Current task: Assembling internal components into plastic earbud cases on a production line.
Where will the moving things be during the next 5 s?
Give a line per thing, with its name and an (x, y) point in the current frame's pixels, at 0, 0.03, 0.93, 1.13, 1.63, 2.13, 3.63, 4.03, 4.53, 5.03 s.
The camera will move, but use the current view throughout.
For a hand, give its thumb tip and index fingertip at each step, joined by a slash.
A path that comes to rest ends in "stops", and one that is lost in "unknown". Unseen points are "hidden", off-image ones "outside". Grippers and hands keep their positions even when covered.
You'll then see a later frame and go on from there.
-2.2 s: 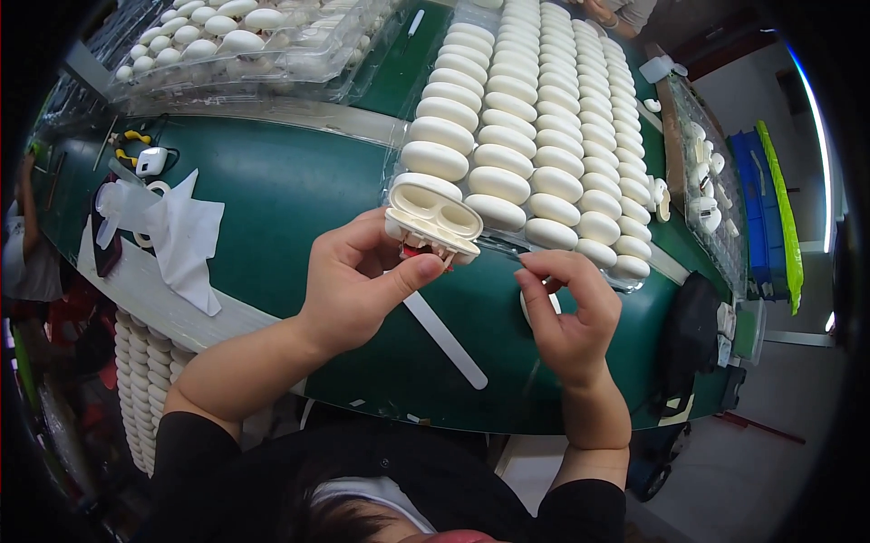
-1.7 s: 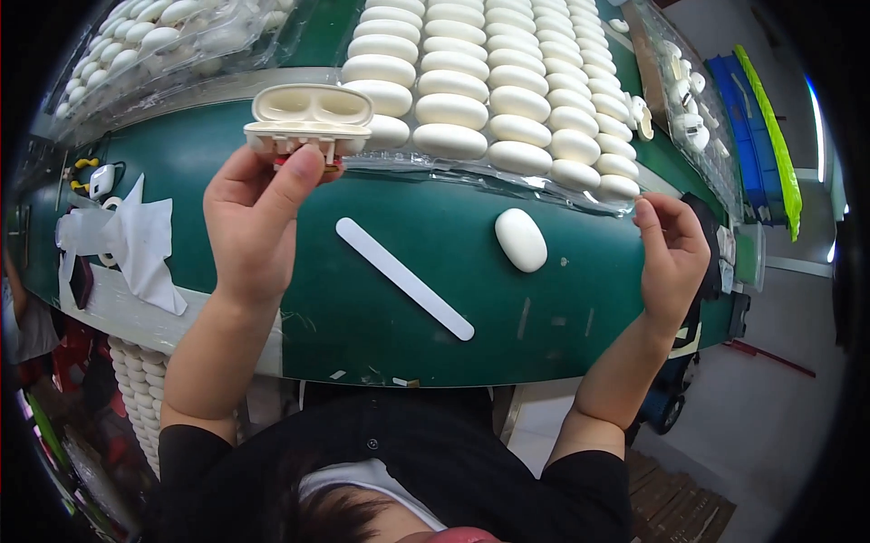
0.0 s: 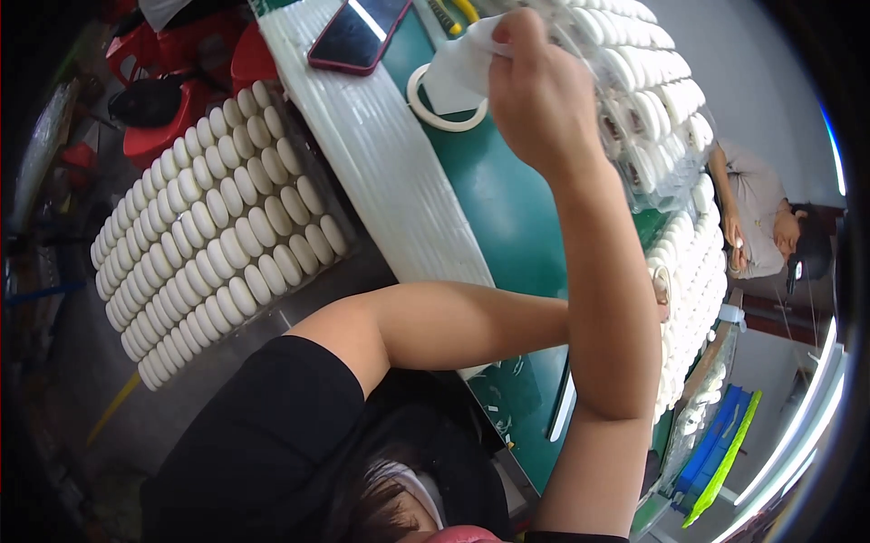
cream earbud case inner assembly with lid and battery: (662, 285) (659, 283) (638, 355) (626, 378) (616, 377) (618, 373) (617, 375) (600, 374) (590, 382) (589, 372)
white wiping cloth: (469, 57) (464, 54) (651, 422) (641, 415) (632, 405) (626, 399) (628, 417) (617, 409) (589, 407) (587, 399)
left hand: (666, 314)/(656, 308) (660, 312)/(651, 308) (627, 374)/(641, 355) (608, 400)/(626, 383) (598, 405)/(614, 383) (601, 398)/(615, 379) (621, 366)/(619, 365) (617, 356)/(610, 376) (605, 364)/(595, 383) (607, 358)/(595, 373)
right hand: (496, 52)/(501, 35) (489, 52)/(492, 34) (658, 428)/(670, 414) (624, 421)/(640, 417) (600, 410)/(620, 415) (594, 408)/(614, 413) (604, 420)/(624, 423) (585, 412)/(613, 419) (558, 418)/(584, 419) (563, 412)/(579, 404)

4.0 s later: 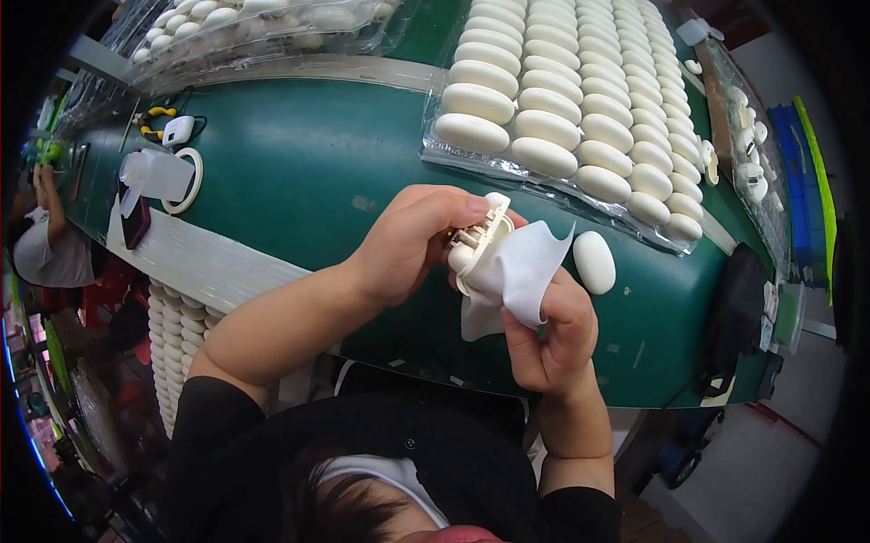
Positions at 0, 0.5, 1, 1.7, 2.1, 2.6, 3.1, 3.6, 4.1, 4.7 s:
cream earbud case inner assembly with lid and battery: (480, 238) (477, 257) (474, 244) (480, 264) stops
white wiping cloth: (519, 276) (478, 300) (465, 291) (470, 302) stops
left hand: (472, 197)/(512, 223) (480, 218)/(488, 253) (482, 207)/(487, 237) (494, 233)/(488, 266) (491, 234)/(489, 265) (491, 230)/(494, 258) (490, 230)/(494, 258) (489, 228)/(486, 261) (492, 225)/(495, 255) (489, 225)/(493, 257)
right hand: (502, 302)/(527, 294) (476, 330)/(476, 323) (471, 321)/(459, 304) (470, 338)/(468, 324) (473, 339)/(467, 321) (477, 340)/(471, 323) (471, 343)/(468, 322) (474, 339)/(465, 320) (468, 340)/(464, 318) (467, 342)/(463, 320)

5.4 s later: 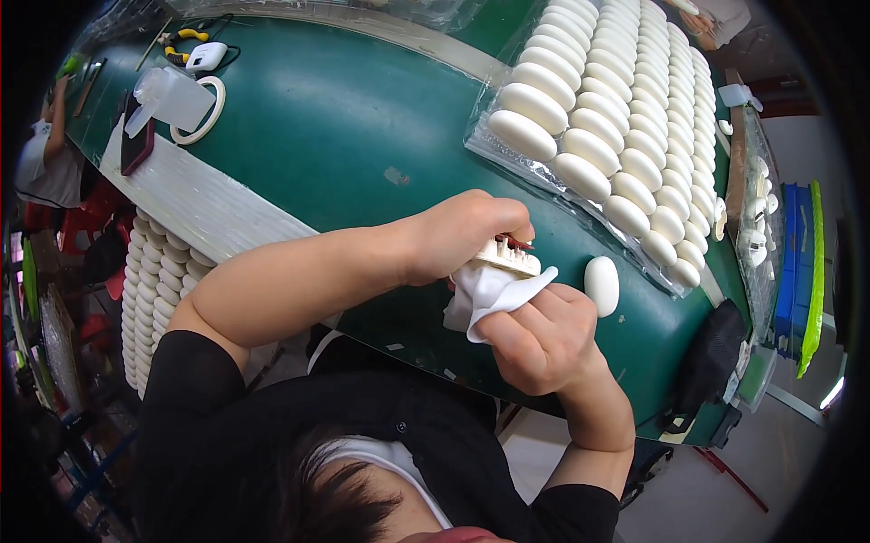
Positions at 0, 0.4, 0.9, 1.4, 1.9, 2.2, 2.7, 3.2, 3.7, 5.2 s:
cream earbud case inner assembly with lid and battery: (506, 258) (507, 257) (506, 245) (504, 233) (506, 255) (507, 260) (503, 254) (506, 256) (479, 163) (560, 255)
white wiping cloth: (489, 293) (488, 293) (488, 282) (493, 278) (494, 292) (493, 293) (498, 291) (494, 291) (558, 260) (342, 108)
left hand: (522, 225)/(514, 256) (521, 226)/(512, 254) (516, 211)/(514, 238) (517, 193)/(517, 227) (521, 221)/(520, 249) (524, 224)/(515, 257) (521, 214)/(517, 249) (522, 229)/(513, 257) (471, 97)/(507, 154) (527, 285)/(548, 254)
right hand: (478, 331)/(480, 312) (482, 334)/(482, 311) (477, 325)/(472, 302) (495, 316)/(492, 299) (495, 328)/(491, 316) (482, 333)/(484, 317) (485, 332)/(485, 312) (480, 331)/(484, 314) (605, 253)/(618, 230) (630, 294)/(591, 238)

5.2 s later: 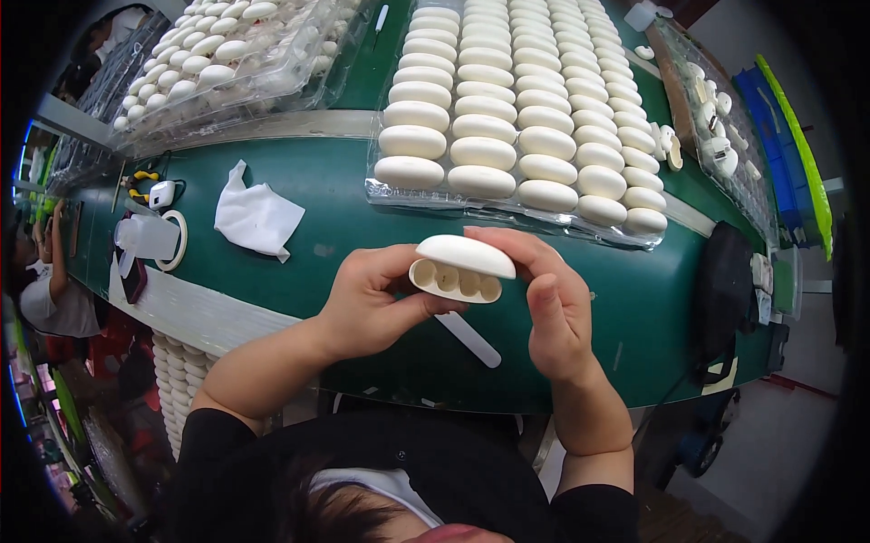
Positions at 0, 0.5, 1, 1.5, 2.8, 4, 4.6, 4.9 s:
cream earbud case inner assembly with lid and battery: (461, 267) (445, 264) (438, 263) (442, 274) (442, 294) (424, 286) (386, 212) (400, 228)
left hand: (451, 305)/(460, 269) (451, 307)/(452, 227) (445, 301)/(438, 226) (445, 308)/(451, 242) (436, 336)/(454, 257) (400, 289)/(450, 245) (376, 215)/(391, 169) (395, 236)/(393, 185)
right hand: (533, 279)/(484, 239) (457, 297)/(462, 249) (460, 295)/(476, 227) (478, 277)/(482, 253) (490, 294)/(487, 281) (480, 304)/(467, 277) (546, 227)/(546, 197) (678, 157)/(686, 150)

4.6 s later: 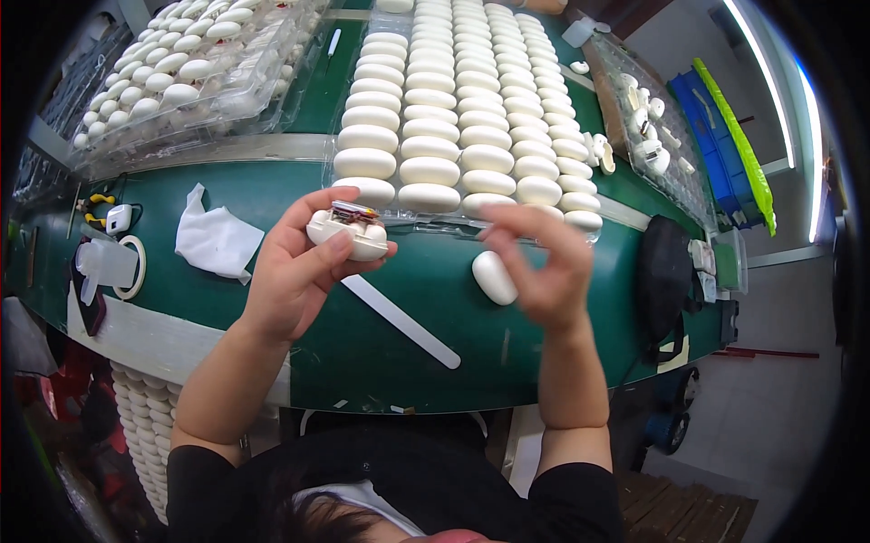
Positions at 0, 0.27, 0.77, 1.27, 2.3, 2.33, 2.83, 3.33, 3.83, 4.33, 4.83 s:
cream earbud case inner assembly with lid and battery: (348, 231) (362, 245) (389, 246) (406, 292) (400, 278) (400, 278) (403, 287) (408, 281) (412, 288) (409, 287) (404, 284)
cream hollow outer case shell: (605, 153) (611, 156) (630, 170) (421, 247) (439, 278) (438, 279) (433, 285) (440, 278) (445, 285) (441, 281) (477, 287)
left hand: (340, 234)/(351, 190) (359, 252)/(353, 205) (380, 264)/(380, 215) (403, 316)/(417, 265) (398, 294)/(395, 239) (398, 294)/(395, 239) (403, 303)/(404, 250) (406, 307)/(408, 247) (404, 314)/(414, 254) (406, 311)/(405, 251) unknown
right hand: (495, 236)/(493, 209) (614, 162)/(622, 155) (621, 181)/(630, 184) (446, 277)/(443, 245) (449, 273)/(434, 243) (449, 275)/(433, 244) (438, 286)/(426, 252) (445, 299)/(437, 250) (450, 310)/(440, 261) (447, 303)/(439, 253) (430, 302)/(449, 283)

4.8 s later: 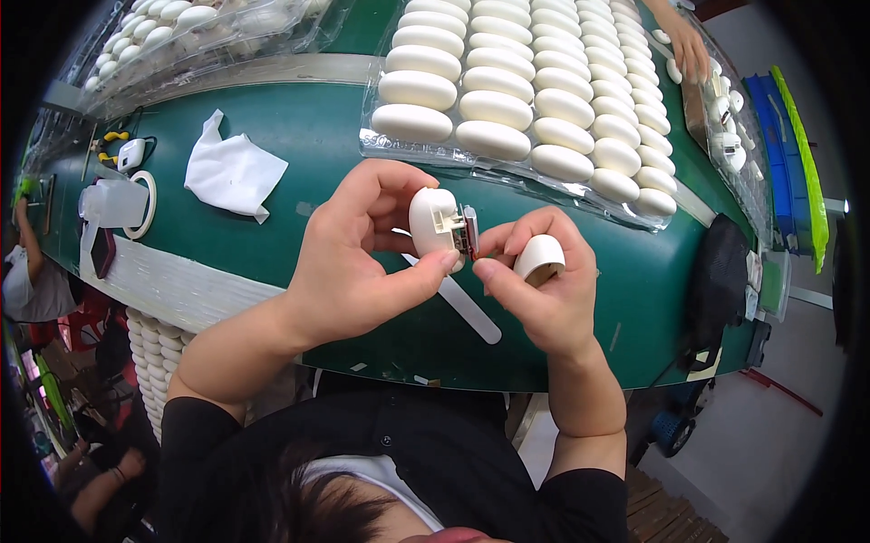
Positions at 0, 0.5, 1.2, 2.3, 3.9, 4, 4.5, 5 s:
cream earbud case inner assembly with lid and battery: (453, 242) (447, 238) (448, 244) (445, 241) (441, 225) (435, 224) (438, 206) (451, 227)
cream hollow outer case shell: (540, 259) (540, 257) (540, 262) (542, 253) (579, 243) (564, 236) (503, 238) (491, 242)
right hand: (480, 268)/(506, 248) (481, 271)/(510, 247) (480, 276)/(509, 258) (481, 267)/(509, 248) (508, 251)/(544, 222) (532, 235)/(546, 196) (517, 241)/(500, 195) (503, 247)/(490, 197)

